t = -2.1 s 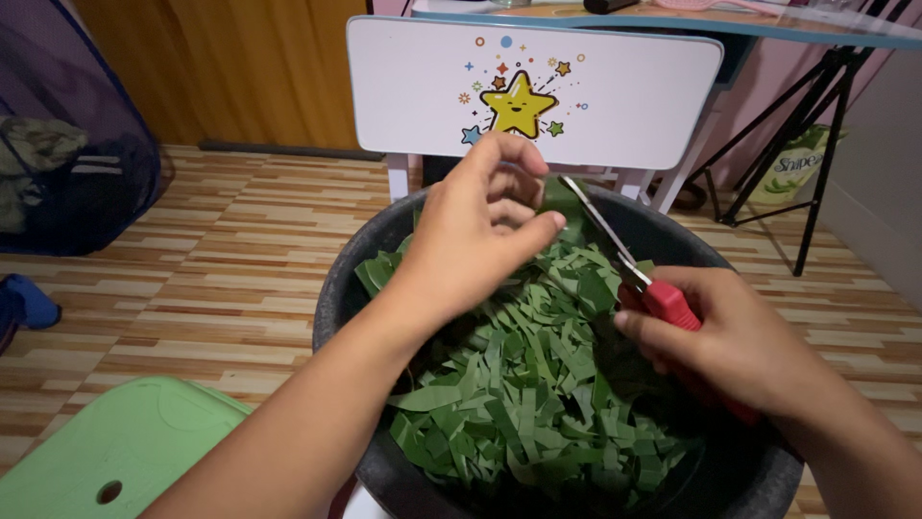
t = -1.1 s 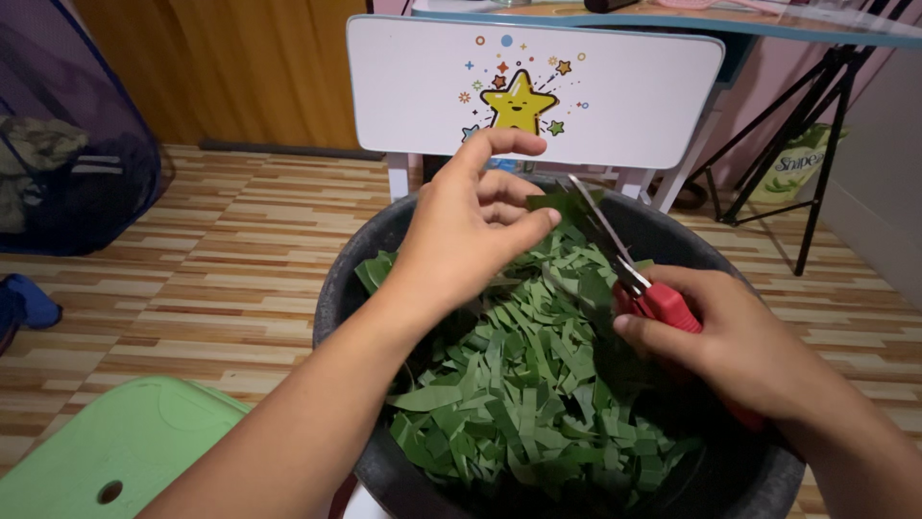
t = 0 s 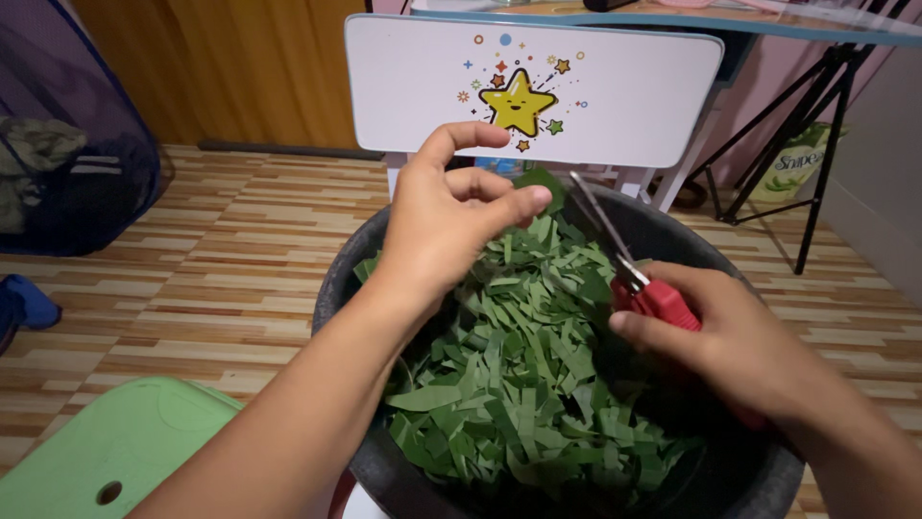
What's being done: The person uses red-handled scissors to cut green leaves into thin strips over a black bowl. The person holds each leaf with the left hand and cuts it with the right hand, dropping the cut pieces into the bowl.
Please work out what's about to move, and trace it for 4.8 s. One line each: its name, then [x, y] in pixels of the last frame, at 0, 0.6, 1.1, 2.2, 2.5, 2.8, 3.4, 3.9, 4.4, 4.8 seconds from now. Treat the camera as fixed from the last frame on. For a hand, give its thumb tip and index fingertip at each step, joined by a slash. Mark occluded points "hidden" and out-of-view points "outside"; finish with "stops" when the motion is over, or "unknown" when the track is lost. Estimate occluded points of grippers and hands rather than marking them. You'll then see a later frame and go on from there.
red-handled scissors: [640, 284] [646, 282] [637, 289] [636, 292] [645, 283] [638, 286] [638, 287] [661, 264] [697, 246] [750, 223]
small green leaf piece: [540, 187] [548, 198] [546, 202] [555, 210] [554, 203] [551, 196] hidden hidden hidden hidden
left hand: [542, 194]/[507, 139] [553, 211]/[520, 153] [551, 213]/[509, 160] [550, 219]/[529, 159] [553, 214]/[523, 170] [548, 208]/[512, 169] [547, 222]/[513, 181] [550, 227]/[548, 208] [532, 215]/[540, 183] [518, 243]/[530, 214]
right hand: [616, 321]/[619, 302] [614, 319]/[640, 317] [610, 326]/[631, 315] [613, 330]/[622, 302] [617, 321]/[644, 326] [616, 326]/[625, 303] [611, 327]/[639, 336] [639, 306]/[632, 309] [663, 293]/[654, 287] [708, 250]/[688, 228]

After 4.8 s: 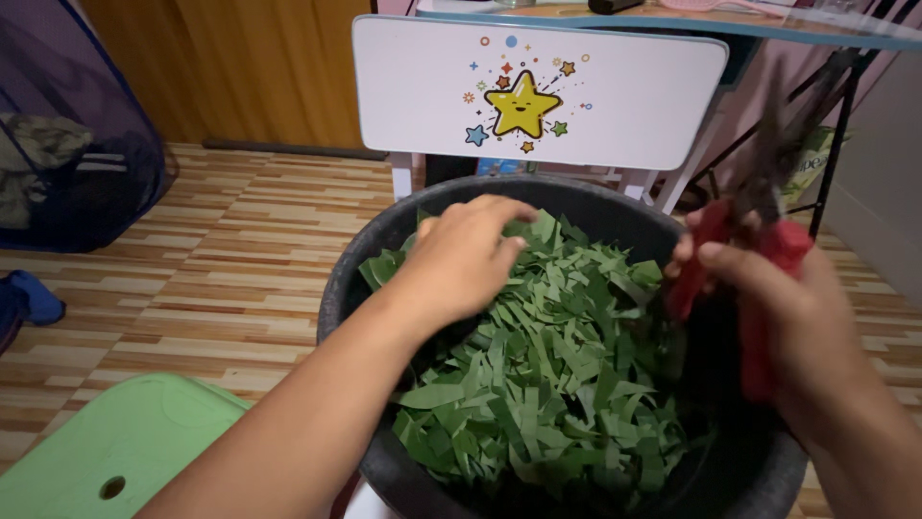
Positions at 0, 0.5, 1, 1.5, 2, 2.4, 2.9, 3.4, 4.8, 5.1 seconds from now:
red-handled scissors: [752, 223] [752, 222] [659, 257] [646, 275] [648, 274] [652, 281] [664, 296] [671, 258] [655, 268] [644, 276]
rectangular green leaf piece: hidden hidden [548, 180] [586, 194] [574, 197] [584, 207] [578, 226] [562, 183] [575, 202] [566, 186]
left hand: [521, 242]/[533, 214] [592, 267]/[606, 275] [527, 193]/[498, 147] [561, 204]/[525, 158] [561, 206]/[522, 161] [576, 238]/[586, 157] [581, 249]/[616, 142] [556, 196]/[530, 163] [555, 209]/[567, 185] [547, 193]/[543, 181]
right hand: [709, 250]/[690, 228] [711, 251]/[691, 227] [625, 294]/[632, 266] [614, 311]/[626, 277] [619, 311]/[628, 302] [626, 323]/[632, 319] [639, 345]/[637, 338] [647, 305]/[645, 294] [627, 307]/[641, 313] [622, 317]/[627, 297]

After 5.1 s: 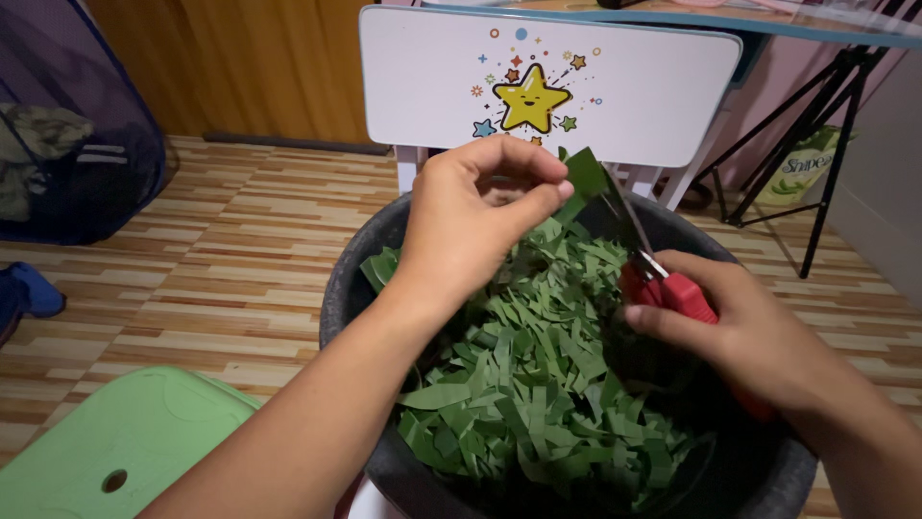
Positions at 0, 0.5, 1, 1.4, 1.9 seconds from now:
rectangular green leaf piece: [582, 182] [592, 208] [583, 186] [589, 188] [600, 194]
left hand: [562, 189]/[558, 176] [578, 208]/[584, 184] [569, 192]/[537, 150] [576, 186]/[540, 142] [576, 196]/[542, 146]
right hand: [634, 316]/[638, 295] [638, 313]/[646, 312] [630, 316]/[633, 293] [630, 322]/[628, 291] [633, 312]/[635, 296]

